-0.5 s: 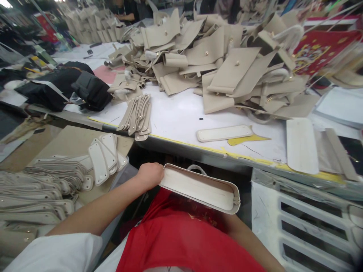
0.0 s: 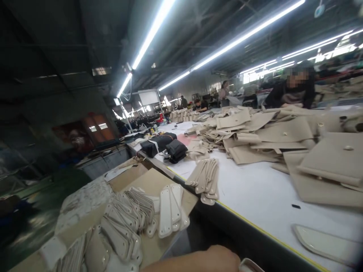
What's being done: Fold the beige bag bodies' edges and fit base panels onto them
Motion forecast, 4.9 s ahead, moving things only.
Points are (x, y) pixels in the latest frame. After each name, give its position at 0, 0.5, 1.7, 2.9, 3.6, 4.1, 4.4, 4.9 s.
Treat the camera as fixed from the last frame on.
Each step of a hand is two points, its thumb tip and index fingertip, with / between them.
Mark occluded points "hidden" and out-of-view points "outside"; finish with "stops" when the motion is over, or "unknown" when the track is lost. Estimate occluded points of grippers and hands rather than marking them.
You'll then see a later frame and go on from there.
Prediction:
beige bag body with white base panel: (250, 267) outside outside outside outside outside outside outside

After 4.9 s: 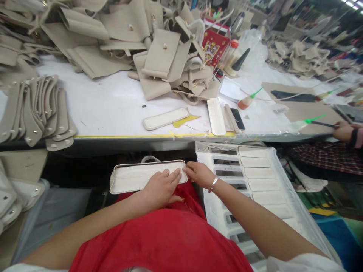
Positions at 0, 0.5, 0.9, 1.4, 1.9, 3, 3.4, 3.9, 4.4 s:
beige bag body with white base panel: (147, 177) (150, 176) (147, 176) (154, 177) (157, 179) (148, 177) (147, 177) (150, 176) (150, 178)
left hand: (180, 201)/(184, 175) (108, 175)/(106, 176) (116, 175)/(112, 174) (166, 165)/(169, 164) (160, 170)/(169, 167) (122, 172)/(135, 169) (111, 174)/(125, 170) (121, 169)/(127, 169) (125, 171)/(130, 170)
right hand: (183, 170)/(188, 176) (179, 172)/(187, 173) (180, 170)/(186, 171) (179, 163)/(176, 162) (178, 165)/(178, 166) (140, 169)/(147, 163) (121, 172)/(129, 165) (142, 169)/(147, 165) (150, 166)/(144, 164)

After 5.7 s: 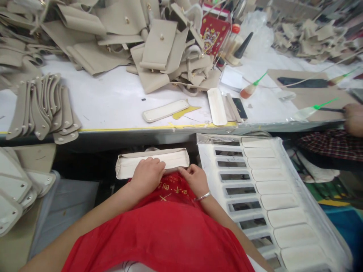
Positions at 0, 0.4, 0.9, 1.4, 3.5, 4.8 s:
yellow forked plastic tool: (185, 112) (185, 112) (185, 112) (185, 112) (186, 114) (193, 117)
left hand: (164, 169)/(161, 172) (162, 170)/(159, 172) (145, 170)/(142, 172) (141, 169)/(139, 173) (150, 132)/(152, 123) unknown
right hand: (180, 168)/(186, 174) (174, 168)/(170, 176) (165, 165)/(160, 173) (152, 166)/(149, 175) (187, 116)/(193, 109) (194, 122)/(197, 116)

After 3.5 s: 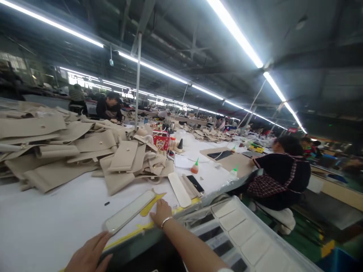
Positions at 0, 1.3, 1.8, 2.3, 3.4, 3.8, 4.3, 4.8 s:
yellow forked plastic tool: (151, 205) (160, 209) (172, 212) outside outside (149, 269) outside outside
right hand: (151, 213)/(156, 203) (159, 220)/(160, 212) (173, 233)/(172, 221) (175, 261)/outside (145, 270)/(154, 271) outside outside outside

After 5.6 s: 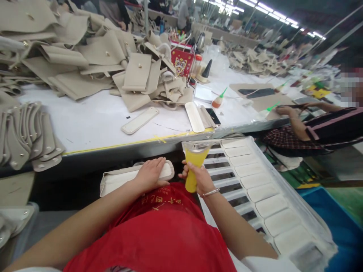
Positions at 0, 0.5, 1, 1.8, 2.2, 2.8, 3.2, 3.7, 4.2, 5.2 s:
beige bag body with white base panel: (137, 177) (136, 178) (135, 179) (137, 178) (136, 180) (141, 178) (143, 177) hidden hidden (147, 176)
yellow forked plastic tool: (194, 166) (184, 154) (180, 153) (180, 151) (164, 149) (119, 161) (107, 161) (108, 163) (106, 158) (109, 161)
left hand: (167, 183)/(166, 160) (167, 181)/(166, 160) (168, 181)/(166, 162) (166, 183)/(165, 164) (147, 178)/(143, 159) (86, 177)/(108, 171) (76, 181)/(110, 171) unknown
right hand: (186, 162)/(184, 163) (178, 149)/(177, 151) (174, 149)/(174, 151) (177, 143)/(174, 146) (156, 144)/(156, 149) (102, 163)/(116, 161) (87, 173)/(102, 167) (89, 174)/(101, 168) (91, 173)/(101, 166) (92, 173)/(104, 167)

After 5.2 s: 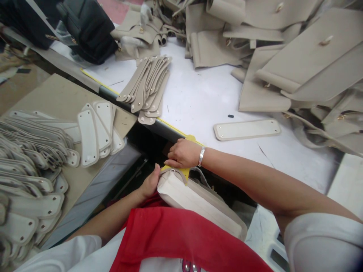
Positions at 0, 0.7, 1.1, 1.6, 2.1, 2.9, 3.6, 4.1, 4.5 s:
beige bag body with white base panel: (201, 206) (201, 207) (200, 209) (201, 213) (198, 203) (198, 202) (195, 203) (196, 207) (193, 207)
yellow forked plastic tool: (183, 161) (183, 165) (187, 172) (192, 180) (193, 177) (199, 178) (201, 186) (201, 190) (204, 193)
left hand: (158, 163)/(170, 171) (162, 166)/(169, 175) (165, 167)/(170, 174) (170, 172)/(178, 169) (172, 170)/(179, 167) (180, 168)/(182, 168) (178, 173)/(181, 169) (181, 172)/(181, 173) (176, 175)/(180, 169)
right hand: (165, 164)/(175, 160) (165, 165)/(176, 163) (168, 167)/(178, 168) (173, 170)/(183, 172) (172, 166)/(185, 172) (183, 167)/(193, 173) (188, 170)/(196, 180) (185, 174)/(195, 183) (187, 173)/(198, 184)

